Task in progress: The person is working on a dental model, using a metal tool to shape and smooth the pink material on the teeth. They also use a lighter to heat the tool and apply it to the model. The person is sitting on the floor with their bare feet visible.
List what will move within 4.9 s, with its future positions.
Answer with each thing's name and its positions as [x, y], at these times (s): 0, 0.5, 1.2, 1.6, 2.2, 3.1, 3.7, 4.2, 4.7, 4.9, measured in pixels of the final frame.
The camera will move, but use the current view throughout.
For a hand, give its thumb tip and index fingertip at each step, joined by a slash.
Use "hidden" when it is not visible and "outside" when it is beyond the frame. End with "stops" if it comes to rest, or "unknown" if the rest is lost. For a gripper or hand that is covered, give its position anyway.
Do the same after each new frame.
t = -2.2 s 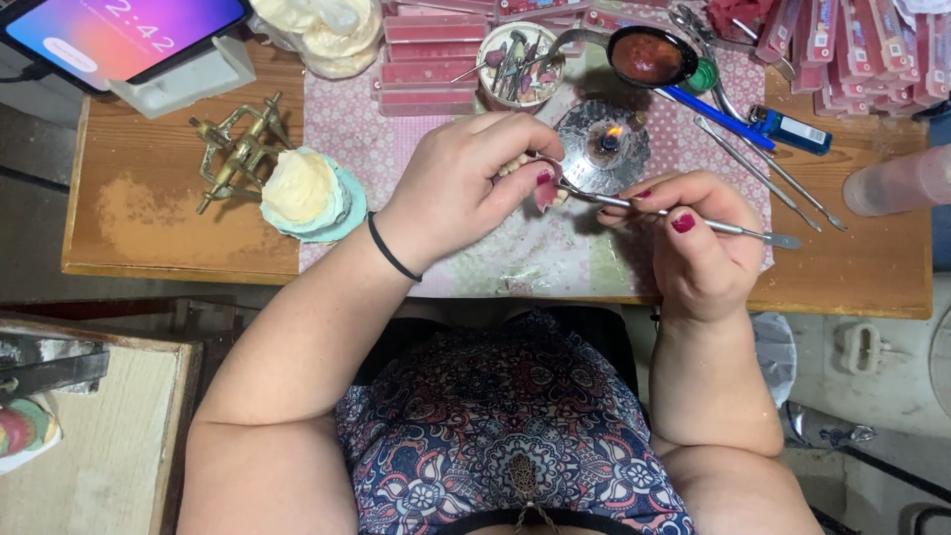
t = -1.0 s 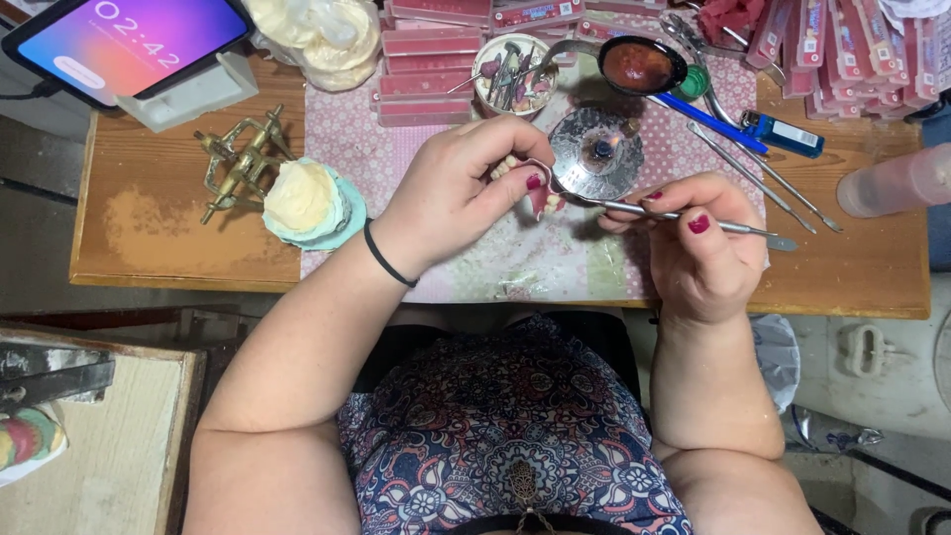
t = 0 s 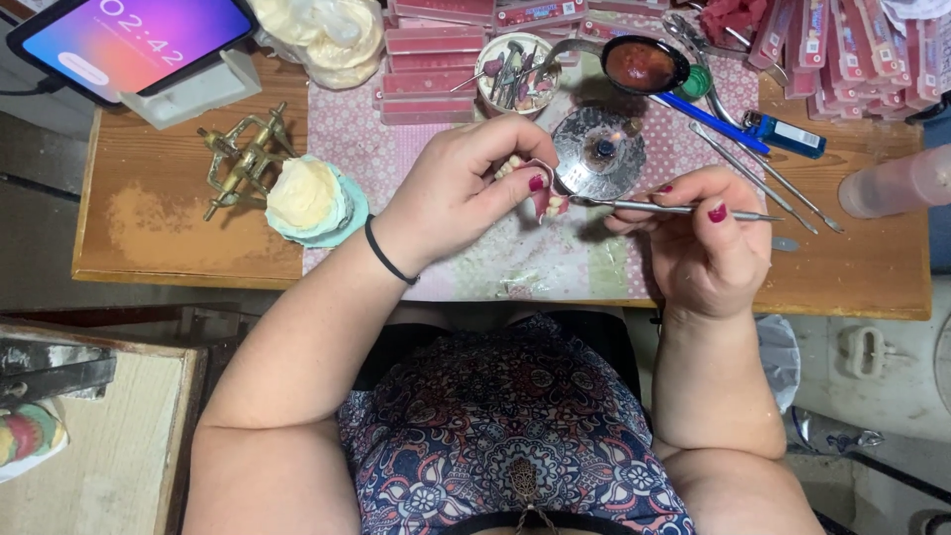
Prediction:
metal wax spatula: [676, 210] [672, 214] [695, 174] [694, 175] [691, 179] [663, 221] [668, 226] [684, 222] stops
pink wax denture with teeth: [536, 189] [535, 189] [526, 169] [525, 171] [526, 172] [530, 186] [530, 186] [534, 195] stops
left hand: [545, 175]/[554, 161] [547, 177]/[556, 163] [522, 159]/[537, 154] [519, 165]/[537, 152] [517, 168]/[537, 150] [528, 173]/[545, 163] [527, 174]/[545, 163] [533, 180]/[549, 171] stops
right hand: [711, 205]/[667, 199] [695, 213]/[648, 201] [713, 161]/[675, 156] [714, 159]/[677, 157] [705, 171]/[674, 165] [664, 220]/[644, 211] [666, 228]/[645, 219] [686, 221]/[666, 217] stops

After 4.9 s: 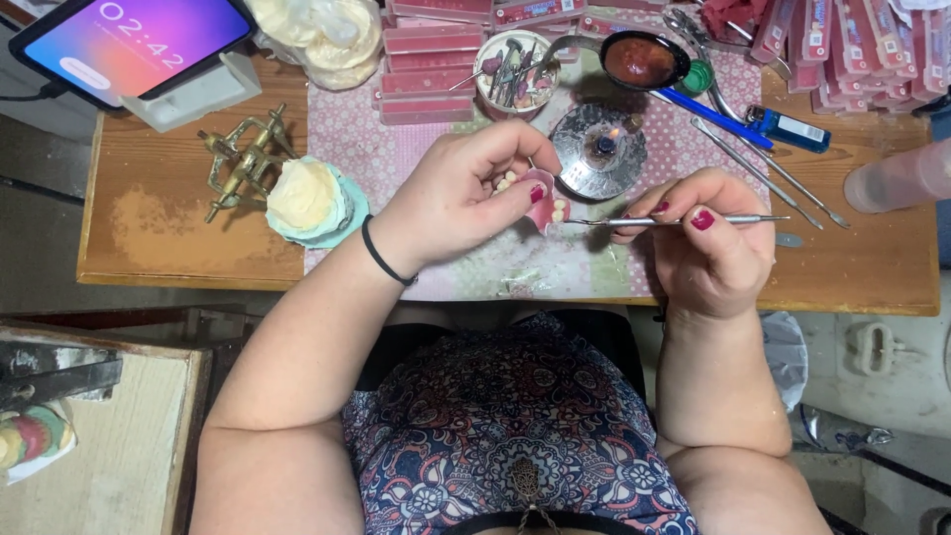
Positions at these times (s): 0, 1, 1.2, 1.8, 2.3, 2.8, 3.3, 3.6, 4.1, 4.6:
metal wax spatula: [678, 221] [674, 223] [674, 223] [680, 223] [697, 175] [660, 226] [665, 228] [696, 180] [653, 224] [670, 220]
left hand: [533, 184]/[552, 171] [549, 193]/[567, 177] [550, 192]/[568, 177] [548, 190]/[566, 174] [532, 170]/[547, 149] [535, 174]/[548, 160] [536, 179]/[549, 167] [529, 181]/[538, 165] [525, 175]/[537, 157] [528, 179]/[543, 156]
right hand: [688, 218]/[666, 216] [693, 223]/[664, 221] [690, 223]/[663, 220] [691, 227]/[670, 220] [723, 165]/[681, 155] [690, 237]/[644, 213] [684, 238]/[655, 223] [707, 172]/[683, 168] [674, 233]/[648, 221] [683, 227]/[657, 220]

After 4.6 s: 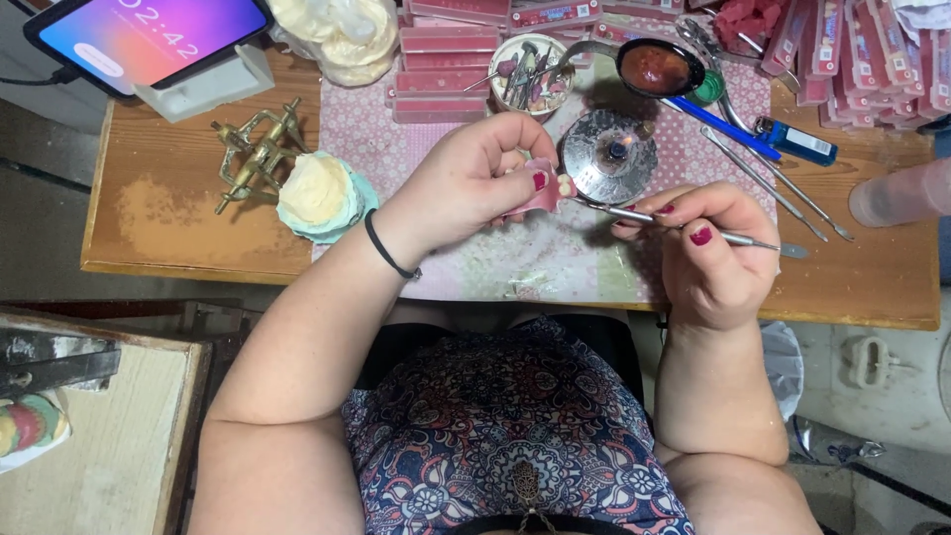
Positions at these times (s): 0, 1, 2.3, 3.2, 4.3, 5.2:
metal wax spatula: [681, 226] [721, 206] [697, 186] [639, 241] stops
left hand: [540, 181]/[556, 158] [543, 171]/[547, 153] [538, 188]/[543, 179] [549, 184]/[535, 183] [529, 165]/[523, 179] [554, 188]/[532, 183]
right hand: [694, 233]/[668, 225] [715, 189]/[694, 184] [699, 173]/[685, 168] [651, 271]/[623, 230] [653, 261]/[625, 229] [644, 270]/[621, 229]

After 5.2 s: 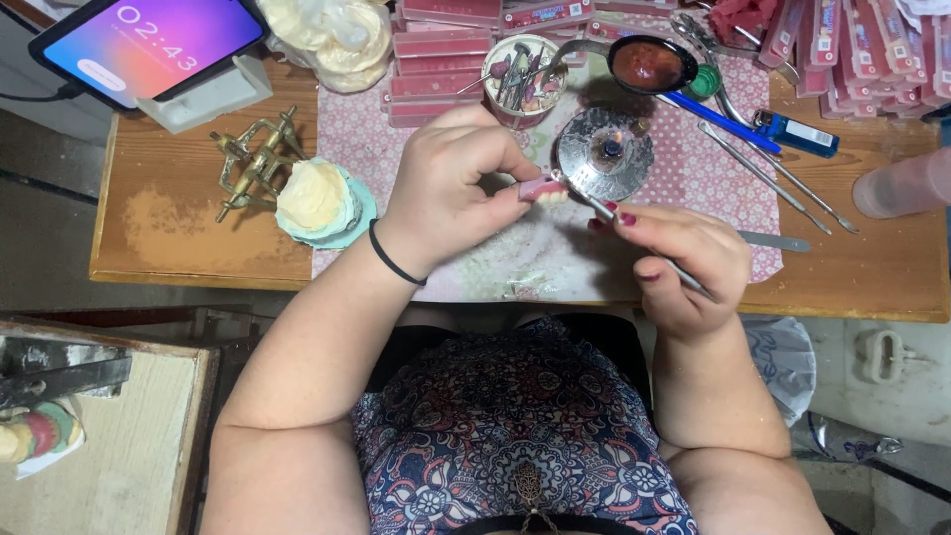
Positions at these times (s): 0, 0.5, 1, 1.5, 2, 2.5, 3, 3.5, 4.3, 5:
metal wax spatula: [636, 238] [679, 233] [690, 176] [697, 177] [684, 233] [681, 220] [670, 223] [671, 223] [685, 221] [726, 202]
pink wax denture with teeth: [542, 190] [540, 177] [532, 151] [539, 173] [543, 206] [542, 204] [543, 200] [543, 199] [545, 212] [545, 218]
left hand: [549, 186]/[527, 181] [541, 181]/[538, 170] [532, 156]/[554, 133] [539, 174]/[552, 146] [553, 200]/[572, 180] [552, 195]/[574, 179] [549, 194]/[571, 172] [550, 190]/[572, 173] [553, 204]/[577, 187] [553, 203]/[568, 207]
right hand: [642, 266]/[619, 225] [685, 251]/[647, 204] [689, 167]/[680, 159] [707, 164]/[685, 163] [687, 240]/[671, 219] [701, 225]/[681, 213] [681, 222]/[653, 214] [687, 226]/[660, 217] [701, 218]/[686, 209] [746, 190]/[720, 192]

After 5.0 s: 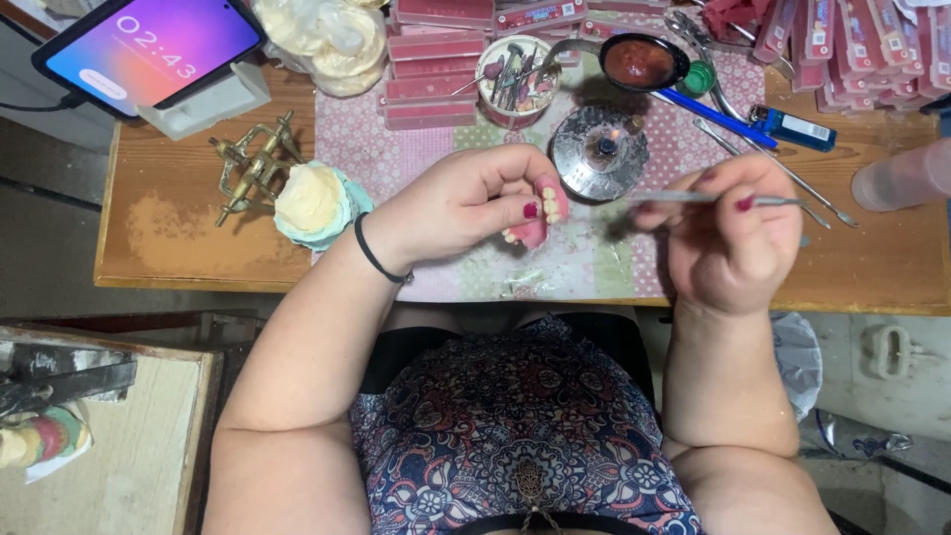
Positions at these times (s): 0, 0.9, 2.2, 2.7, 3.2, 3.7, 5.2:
metal wax spatula: [713, 199] [675, 203] [660, 221] [664, 223] [656, 211] [658, 210] [684, 181]
pink wax denture with teeth: [535, 218] [535, 195] [535, 199] [535, 205] [538, 210] [538, 207] [504, 137]
left hand: [542, 204]/[558, 206] [529, 183]/[548, 183] [535, 187]/[549, 186] [530, 190]/[549, 192] [530, 189]/[546, 193] [532, 189]/[546, 188] [498, 148]/[487, 123]
right hand: [732, 187]/[707, 189] [696, 201]/[668, 191] [679, 233]/[661, 214] [686, 230]/[656, 214] [684, 224]/[652, 199] [681, 222]/[655, 195] [698, 193]/[690, 179]

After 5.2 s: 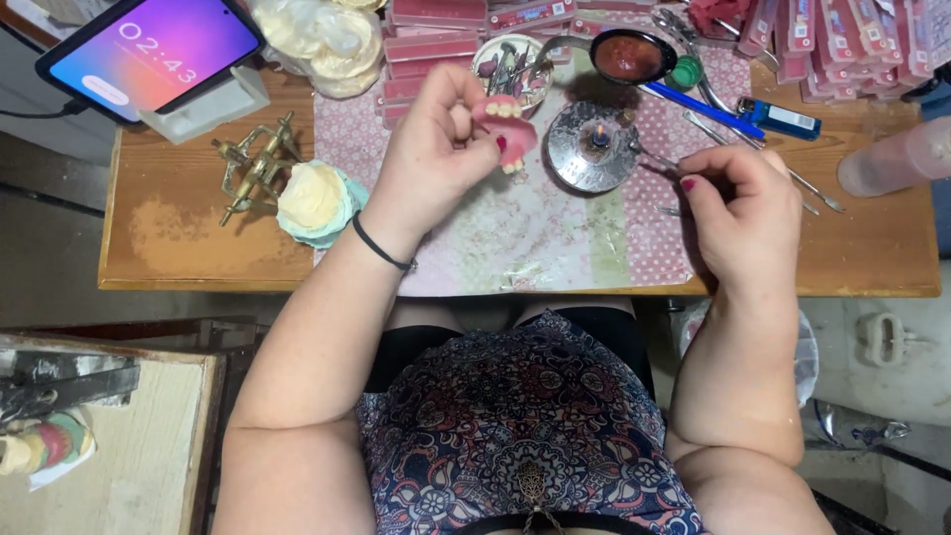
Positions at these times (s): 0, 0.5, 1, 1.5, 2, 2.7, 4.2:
metal wax spatula: [681, 171] [681, 193] stops
pink wax denture with teeth: [505, 131] [516, 162] [415, 218] [395, 208] [377, 204] [350, 172] hidden
green and cream dental casts on brass articulator: [305, 193] [305, 193] [305, 193] [319, 195] [302, 183] [403, 211] [405, 229]
left hand: [499, 142]/[488, 118] [518, 162]/[525, 135] [375, 242]/[371, 175] [271, 199]/[294, 164] [269, 176]/[208, 98] [382, 191]/[333, 105] [387, 271]/[387, 194]
right hand: [694, 182]/[687, 169] [602, 228]/[606, 178] [446, 224]/[456, 207] [430, 217]/[429, 203] [402, 186]/[396, 164] [368, 150]/[377, 146] [434, 274]/[438, 182]

